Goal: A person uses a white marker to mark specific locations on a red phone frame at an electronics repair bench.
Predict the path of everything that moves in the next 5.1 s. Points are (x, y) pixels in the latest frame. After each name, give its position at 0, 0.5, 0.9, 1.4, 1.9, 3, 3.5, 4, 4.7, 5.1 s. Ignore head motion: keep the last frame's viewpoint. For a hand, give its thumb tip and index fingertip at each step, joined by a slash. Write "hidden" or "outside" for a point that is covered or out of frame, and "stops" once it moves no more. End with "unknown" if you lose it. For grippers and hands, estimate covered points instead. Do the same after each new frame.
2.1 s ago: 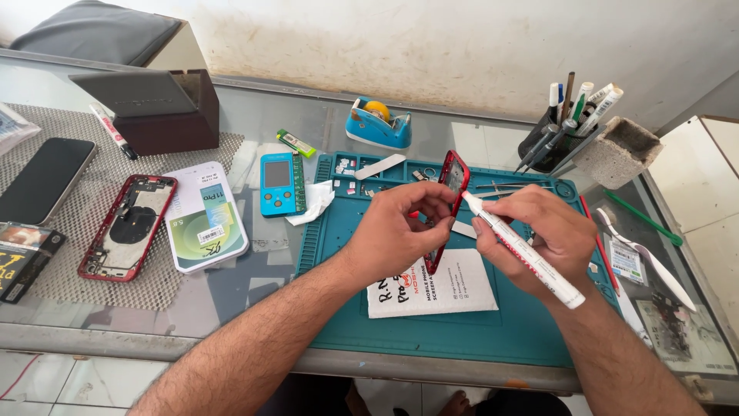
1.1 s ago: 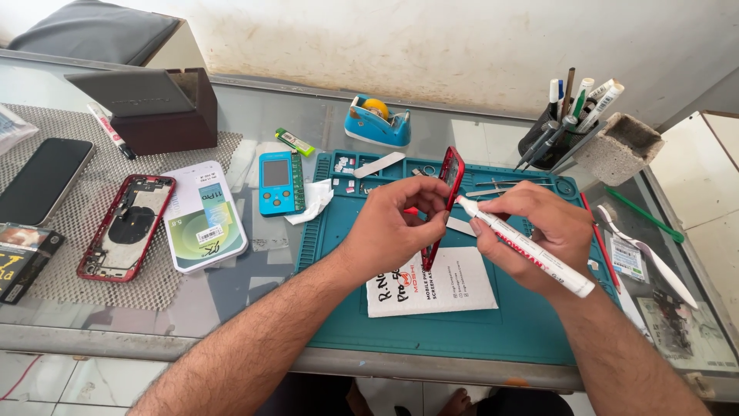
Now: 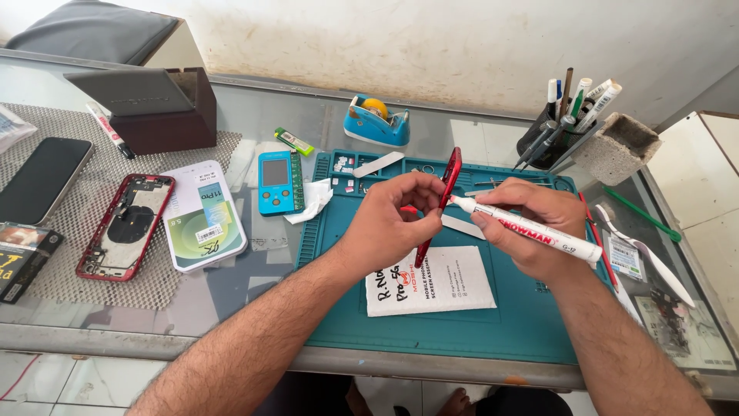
white Snowman marker: (525, 228) (524, 231) (520, 233) (518, 232) (515, 234) (506, 243) stops
left hand: (442, 214)/(447, 190) (437, 218)/(447, 189) (424, 216)/(445, 191) (419, 213)/(441, 189) (419, 209)/(441, 189) (426, 196)/(440, 186) stops
right hand: (475, 215)/(478, 201) (474, 220)/(476, 204) (472, 222)/(474, 204) (468, 225)/(468, 207) (466, 226)/(468, 209) (458, 235)/(460, 221) (460, 232)/(459, 216) (459, 233)/(460, 216) (458, 237)/(458, 223) (455, 241)/(457, 226)

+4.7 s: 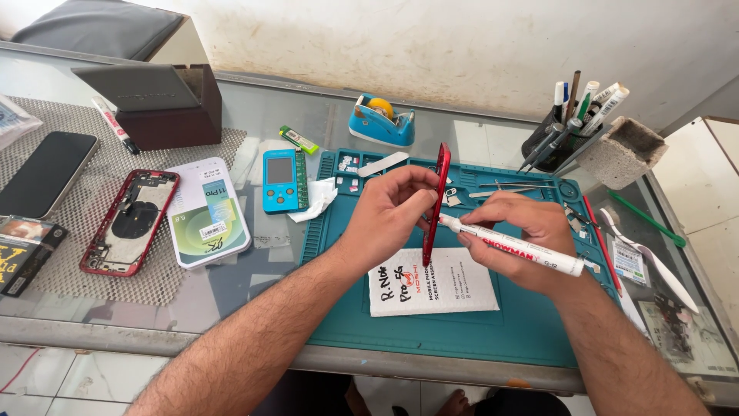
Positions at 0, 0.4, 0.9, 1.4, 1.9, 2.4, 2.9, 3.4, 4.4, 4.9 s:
red phone frame: (436, 203) (437, 204) (436, 204) (436, 204) (436, 204) (437, 204) (436, 205) (436, 204) (433, 203) (421, 201)
white Snowman marker: (510, 244) (510, 246) (510, 243) (510, 243) (507, 252) (508, 252) (509, 248) (521, 242) (545, 222) (523, 204)
left hand: (433, 193)/(445, 183) (433, 193)/(444, 185) (433, 193)/(444, 184) (433, 194)/(443, 184) (433, 195)/(443, 184) (430, 196)/(443, 185) (425, 198)/(443, 185) (418, 193)/(444, 185) (421, 183)/(442, 183) (414, 162)/(434, 177)
right hand: (464, 239)/(464, 224) (461, 243)/(463, 228) (463, 238)/(464, 223) (463, 240)/(464, 223) (460, 248)/(458, 235) (460, 248)/(458, 236) (460, 244)/(461, 230) (474, 232)/(475, 215) (508, 196)/(517, 174) (478, 189)/(488, 161)

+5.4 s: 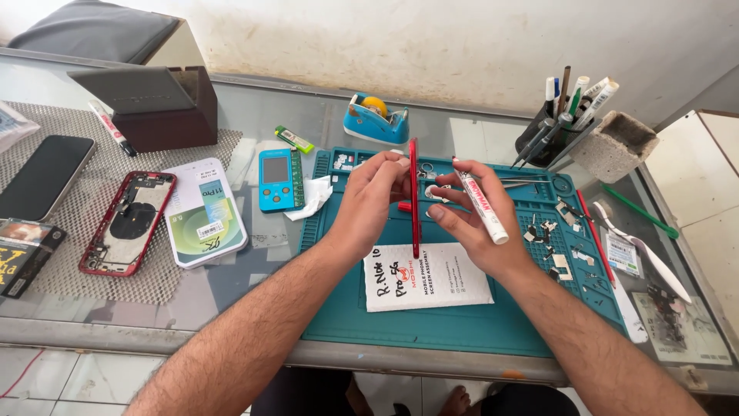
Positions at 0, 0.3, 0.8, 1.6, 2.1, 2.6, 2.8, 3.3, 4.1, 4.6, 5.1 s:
red phone frame: (415, 198) (414, 197) (415, 198) (426, 194) (432, 193) (444, 187) (444, 187) (438, 186) (441, 180) (425, 174) (416, 170)
white Snowman marker: (480, 201) (467, 205) (464, 204) (474, 197) (482, 195) (497, 187) (498, 187) (499, 188) (502, 187) (495, 193) (541, 210)
left hand: (406, 159)/(423, 173) (404, 159)/(421, 170) (414, 166)/(419, 169) (414, 174)/(427, 170) (426, 168)/(422, 168) (422, 174)/(423, 169) (423, 177)/(423, 171) (437, 189)/(441, 179) (449, 211)/(434, 190) (436, 198)/(416, 173) (427, 195)/(412, 171)
right hand: (431, 212)/(454, 164) (416, 230)/(447, 167) (413, 238)/(443, 167) (420, 238)/(456, 159) (433, 239)/(457, 158) (449, 232)/(471, 151) (448, 234)/(471, 147) (445, 229)/(480, 147) (450, 220)/(484, 147) (454, 208)/(474, 154) (493, 196)/(480, 177)

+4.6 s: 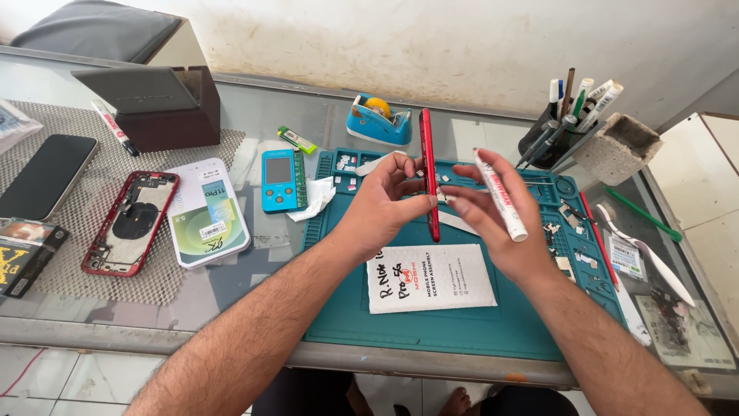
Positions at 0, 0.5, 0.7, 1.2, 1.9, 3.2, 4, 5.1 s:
white Snowman marker: (500, 195) (546, 212) (519, 231) (509, 234) stops
right hand: (458, 210)/(479, 156) (497, 198)/(484, 179) (463, 230)/(470, 204) (455, 232)/(458, 214) (454, 232)/(457, 213) (457, 231)/(461, 215) (452, 237)/(455, 220) (452, 237)/(454, 224)

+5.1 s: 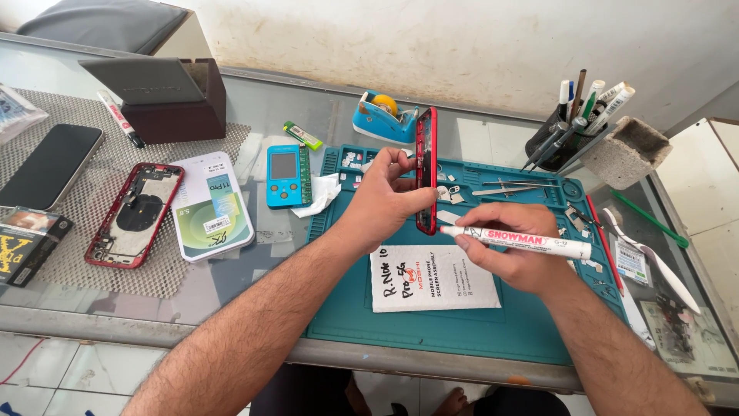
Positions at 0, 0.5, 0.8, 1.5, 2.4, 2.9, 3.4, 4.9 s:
white Snowman marker: (515, 240) (518, 241) (518, 240) (515, 241) (517, 240) (520, 239) (529, 208) (555, 226)
left hand: (438, 198)/(420, 166) (441, 196)/(422, 165) (442, 197)/(423, 166) (441, 196)/(421, 166) (441, 197)/(421, 167) (442, 196)/(423, 167) (442, 195)/(427, 159) (443, 169)/(426, 174)
right hand: (460, 238)/(462, 224) (463, 239)/(465, 226) (463, 238)/(464, 223) (462, 241)/(463, 225) (464, 239)/(465, 224) (466, 237)/(469, 221) (475, 197)/(491, 167) (581, 211)/(517, 173)

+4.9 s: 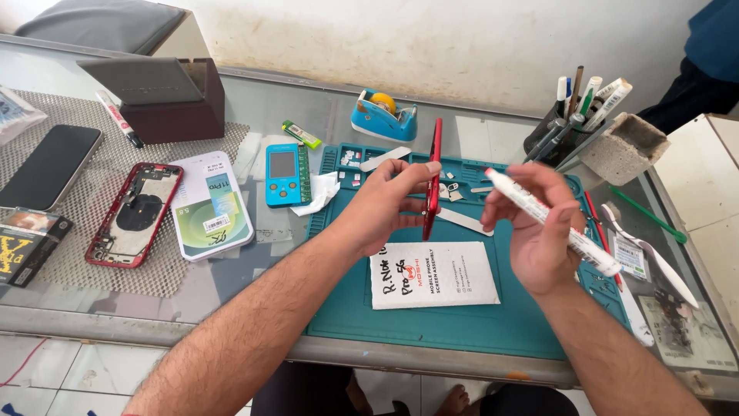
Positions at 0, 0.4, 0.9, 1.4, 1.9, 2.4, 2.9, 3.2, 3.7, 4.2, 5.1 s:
red phone frame: (433, 179) (430, 184) (428, 182) (427, 181) (425, 180) (423, 179) (424, 177) (404, 150) (413, 142) (406, 184) (394, 200)
white Snowman marker: (552, 222) (525, 254) (514, 249) (514, 247) (511, 249) (508, 246) (510, 243) (526, 218) (449, 215) (521, 198) (505, 223)
red marker cap: hidden hidden hidden hidden hidden hidden hidden hidden hidden (480, 204) (447, 224)
left hand: (440, 166)/(424, 171) (442, 168)/(422, 176) (441, 167)/(420, 174) (441, 166)/(418, 173) (437, 165)/(415, 171) (436, 164)/(413, 170) (437, 162)/(414, 170) (425, 157)/(393, 152) (421, 183)/(393, 148) (410, 223)/(400, 183) (450, 236)/(448, 223)
right hand: (577, 206)/(514, 169) (465, 246)/(474, 222) (457, 239)/(463, 221) (461, 235)/(467, 217) (458, 238)/(462, 221) (456, 239)/(458, 222) (460, 236)/(463, 219) (472, 205)/(464, 195) (426, 215)/(423, 195) (484, 213)/(487, 193) (457, 226)/(462, 218)

